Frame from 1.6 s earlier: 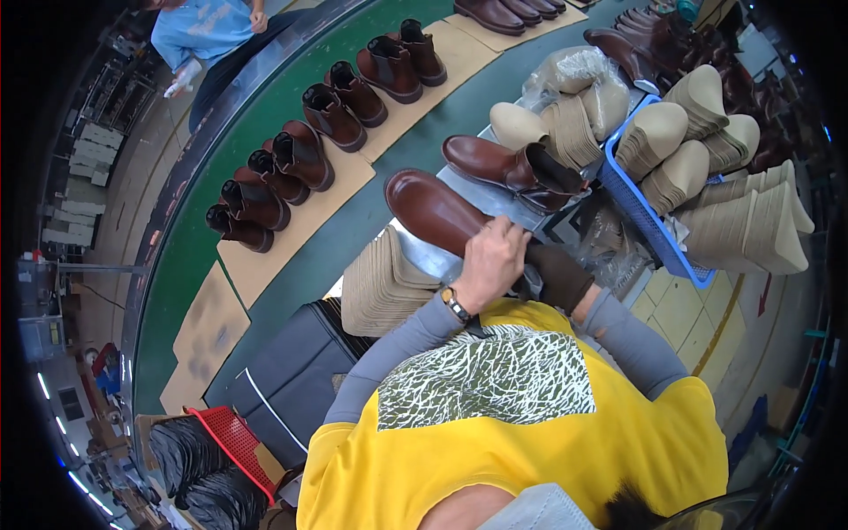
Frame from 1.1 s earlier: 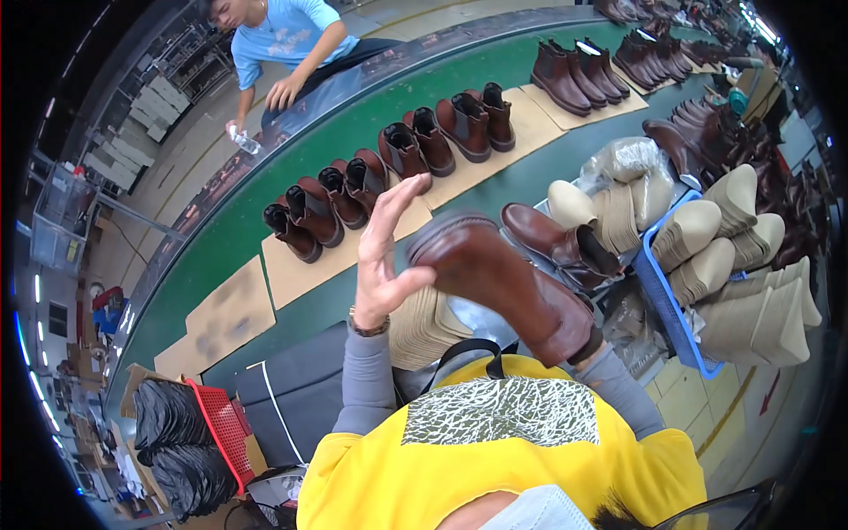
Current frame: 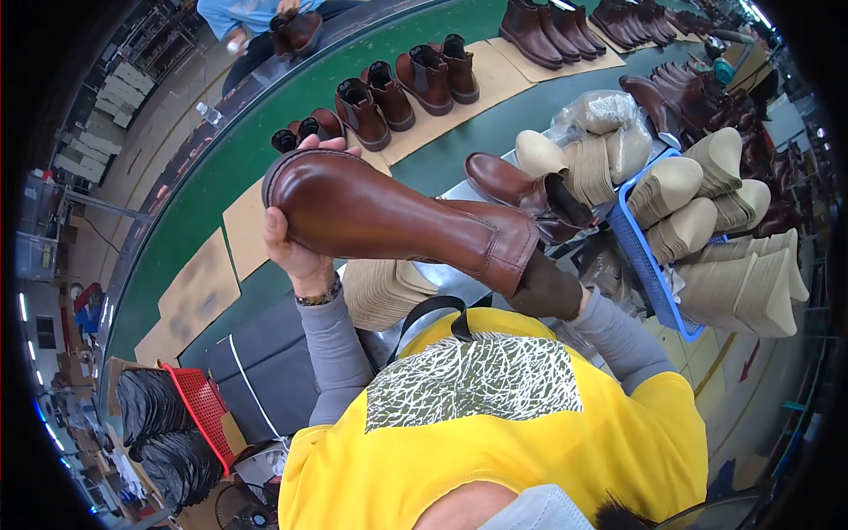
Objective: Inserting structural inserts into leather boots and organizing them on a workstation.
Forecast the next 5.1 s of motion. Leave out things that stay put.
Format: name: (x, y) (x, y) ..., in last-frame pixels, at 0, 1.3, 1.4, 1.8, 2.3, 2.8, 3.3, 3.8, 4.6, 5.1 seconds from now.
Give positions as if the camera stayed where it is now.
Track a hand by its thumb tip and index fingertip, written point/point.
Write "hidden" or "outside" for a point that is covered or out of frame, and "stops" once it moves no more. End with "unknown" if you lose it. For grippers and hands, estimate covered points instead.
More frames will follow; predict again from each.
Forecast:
brown leather ankle boot: (398, 223) (462, 228) (440, 224) stops
beige molded shoe insert: (539, 154) (535, 152) (519, 119) (213, 284) (259, 380) (270, 376) (252, 364) (232, 361) hidden hidden
black wrapping paper sheet: hidden hidden hidden hidden (293, 357) (296, 336) (287, 350) (276, 335) (299, 241) (361, 276)
left hand: (259, 209)/(313, 136) (455, 225)/(444, 198) (449, 219)/(432, 191) (261, 301)/(232, 295) (300, 396)/(289, 380) (325, 392)/(301, 378) (270, 373)/(275, 378) (276, 380)/(258, 369) (312, 292)/(302, 260) (334, 237)/(255, 190)
right hand: (477, 302)/(457, 250) (564, 158)/(553, 148) (555, 136)/(543, 123) (342, 297)/(297, 270) (342, 375)/(318, 380) (339, 371)/(318, 375) (336, 397)/(312, 396) (283, 365)/(280, 363) (303, 251)/(295, 220) (355, 282)/(316, 222)

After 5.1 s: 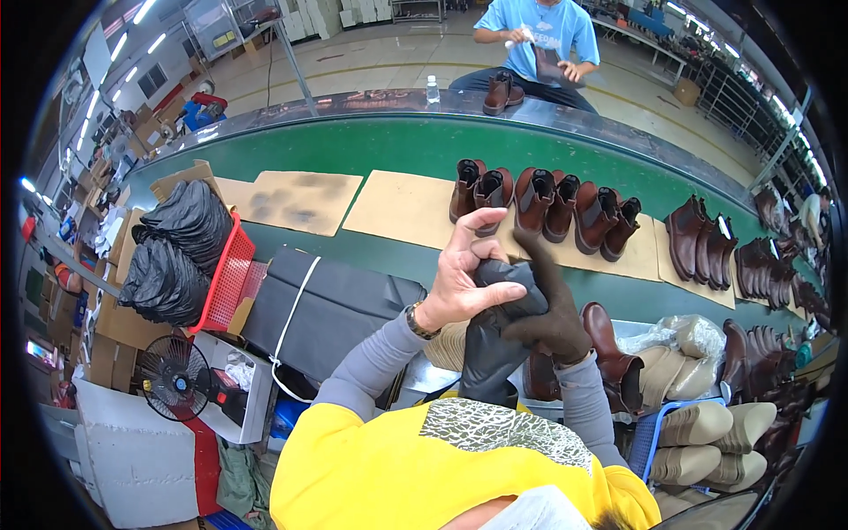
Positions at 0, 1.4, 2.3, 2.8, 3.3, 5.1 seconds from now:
brown leather ankle boot: (612, 358) (612, 358) (612, 358) (606, 347) (601, 354) (510, 347)
black wrapping paper sheet: (501, 325) (497, 293) (645, 357) (643, 396) hidden hidden
left hand: (520, 289)/(497, 209) (493, 297)/(495, 214) (644, 334)/(639, 329) (587, 423)/(609, 396) (581, 419)/(595, 397) (483, 329)/(512, 305)
right hand: (501, 326)/(507, 265) (510, 312)/(497, 280) (662, 373)/(679, 362) (659, 395)/(663, 392) (602, 379)/(606, 376) (526, 326)/(547, 309)

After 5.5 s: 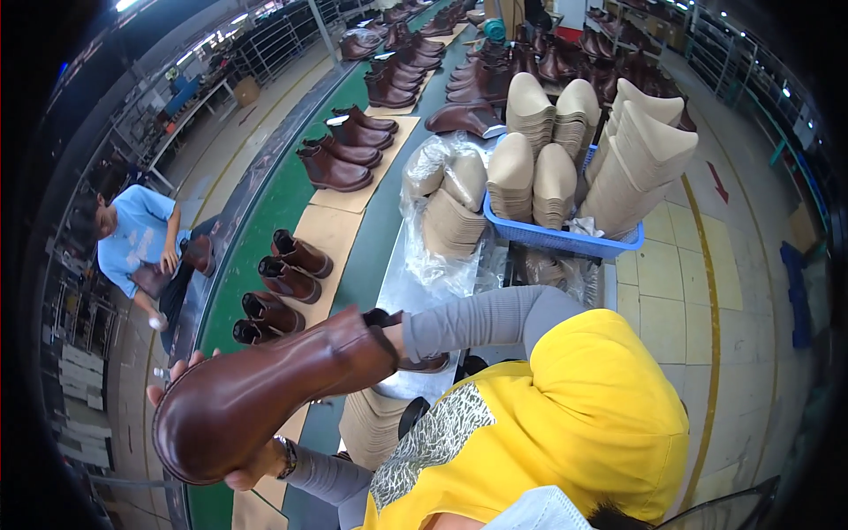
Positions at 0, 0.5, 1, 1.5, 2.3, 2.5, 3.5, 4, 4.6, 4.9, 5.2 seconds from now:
brown leather ankle boot: (424, 360) (408, 358) (393, 355) (394, 348) (386, 350) (386, 346) (392, 348) (338, 233) (302, 234) stops
brown leather ankle boot: (278, 391) (323, 378) (410, 266) (386, 309) (393, 311) (394, 308) (389, 306) (371, 200) (316, 210) stops
brown leather ankle boot: (348, 151) (348, 151) (348, 151) (348, 151) (348, 151) (348, 151) (348, 151) (348, 151) (348, 151) (321, 156) (346, 162)
left hand: (235, 490)/(156, 388) (283, 481)/(195, 380) (382, 334)/(356, 322) (389, 340)/(379, 327) (407, 312)/(399, 314) (408, 314)/(404, 319) (368, 336)/(374, 337) (350, 353)/(359, 351) (379, 338)/(380, 341) (386, 326)/(382, 328) (383, 336)/(374, 337)
right hand: (311, 320)/(305, 296) (362, 320)/(357, 299) (412, 290)/(406, 280) (448, 340)/(428, 309) (414, 307)/(399, 303) (415, 308)/(408, 302) (437, 350)/(439, 337) (312, 195)/(308, 197) (296, 173)/(298, 166) (312, 165)/(321, 157) (329, 156)/(330, 149)

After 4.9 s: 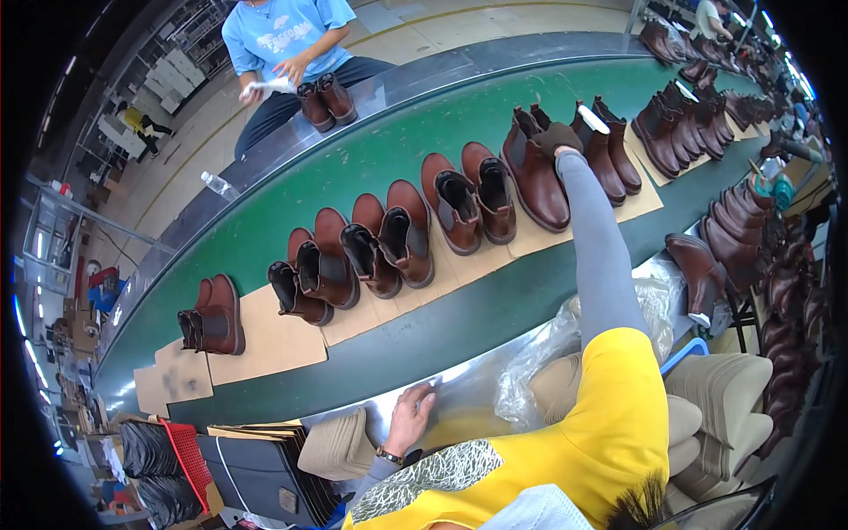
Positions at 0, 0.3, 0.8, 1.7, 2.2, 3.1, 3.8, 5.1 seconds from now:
brown leather ankle boot: (534, 175) (535, 179) (569, 337) (415, 427) (418, 420) (429, 422) (413, 400) (413, 400)
brown leather ankle boot: (550, 132) (569, 168) (561, 200) (467, 424) (469, 416) (473, 426) (442, 403) (442, 403)
beige molded shoe insert: hidden hidden hidden (663, 430) (663, 430) (663, 430) (668, 420) (235, 429)
beige molded shoe insert: hidden hidden hidden (663, 462) (663, 462) (663, 462) (668, 458) (508, 303)
left hand: (432, 397)/(429, 386) (420, 409)/(413, 394) (406, 428)/(400, 407) (425, 412)/(422, 403) (435, 405)/(427, 401) (433, 419)/(430, 413) (626, 418)/(630, 415) (254, 437)/(236, 411)
right hand: (533, 132)/(548, 129) (558, 142)/(566, 134) (618, 201)/(610, 184) (466, 417)/(465, 412) (473, 412)/(471, 405) (483, 431)/(491, 412) (639, 484)/(640, 477) (513, 337)/(515, 316)

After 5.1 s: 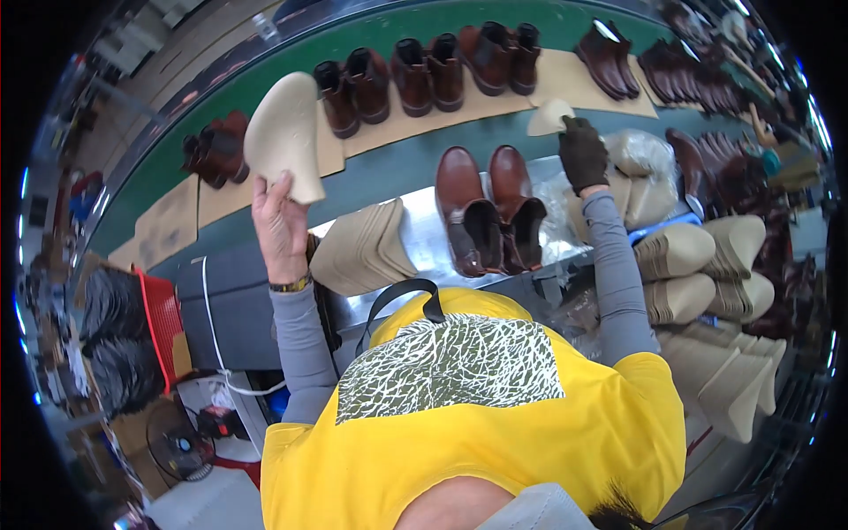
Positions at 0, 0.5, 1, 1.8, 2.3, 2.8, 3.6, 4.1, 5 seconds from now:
beige molded shoe insert: (285, 136) (215, 300) (240, 308) (213, 290) (205, 297) hidden hidden hidden hidden
beige molded shoe insert: (550, 118) (527, 129) stops
black wrapping paper sheet: hidden (274, 288) (274, 288) (245, 272) (243, 277) (278, 186) (261, 185) (293, 170) (347, 177)
left hand: (288, 179)/(271, 156) (239, 324)/(233, 308) (268, 332)/(256, 315) (222, 304)/(227, 309) (230, 310)/(220, 300) (264, 237)/(250, 207) (206, 203)/(212, 165) (286, 174)/(266, 154) (313, 137)/(318, 124)
right hand: (558, 136)/(560, 119) (313, 314)/(290, 310) (312, 321)/(296, 321) (260, 319)/(242, 313) (244, 305)/(227, 292) (282, 202)/(278, 168) (325, 241)/(320, 218) (338, 214)/(327, 208) (387, 225)/(429, 133)

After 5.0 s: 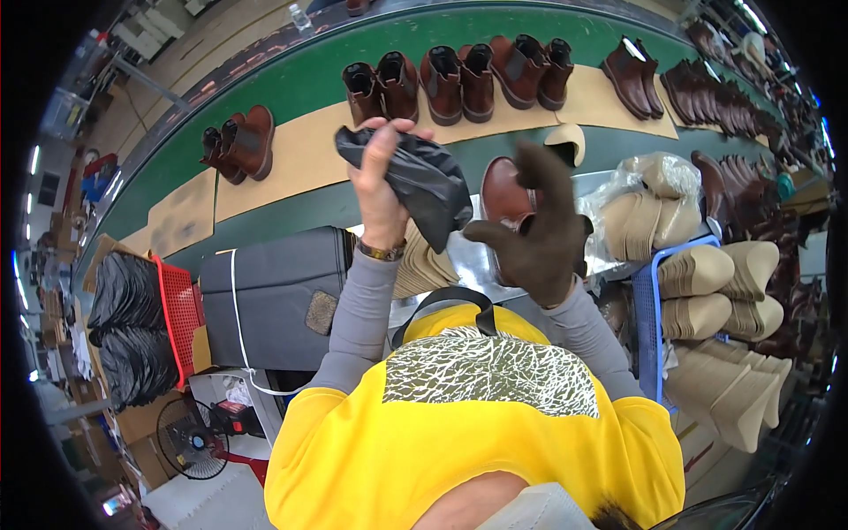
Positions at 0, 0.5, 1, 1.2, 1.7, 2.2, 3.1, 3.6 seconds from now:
brown leather ankle boot: (505, 205) (505, 205) (505, 205) (505, 205) (517, 216) (524, 234) (496, 240) (599, 243)
brown leather ankle boot: hidden hidden (573, 240) (576, 233) (581, 223) stops
black wrapping paper sheet: (413, 179) (547, 176) (641, 220) (631, 248) (575, 266) hidden hidden hidden
left hand: (391, 134)/(391, 121) (545, 175)/(538, 127) (603, 213)/(611, 205) (589, 227)/(590, 212) (561, 222)/(555, 218) (556, 273)/(555, 272) (280, 404)/(306, 316) (416, 382)/(555, 144)
right hand: (464, 233)/(517, 148) (533, 232)/(570, 183) (654, 261)/(653, 246) (638, 277)/(637, 265) (569, 299)/(589, 297) (527, 276)/(533, 271) (576, 354)/(573, 361) (590, 419)/(556, 449)

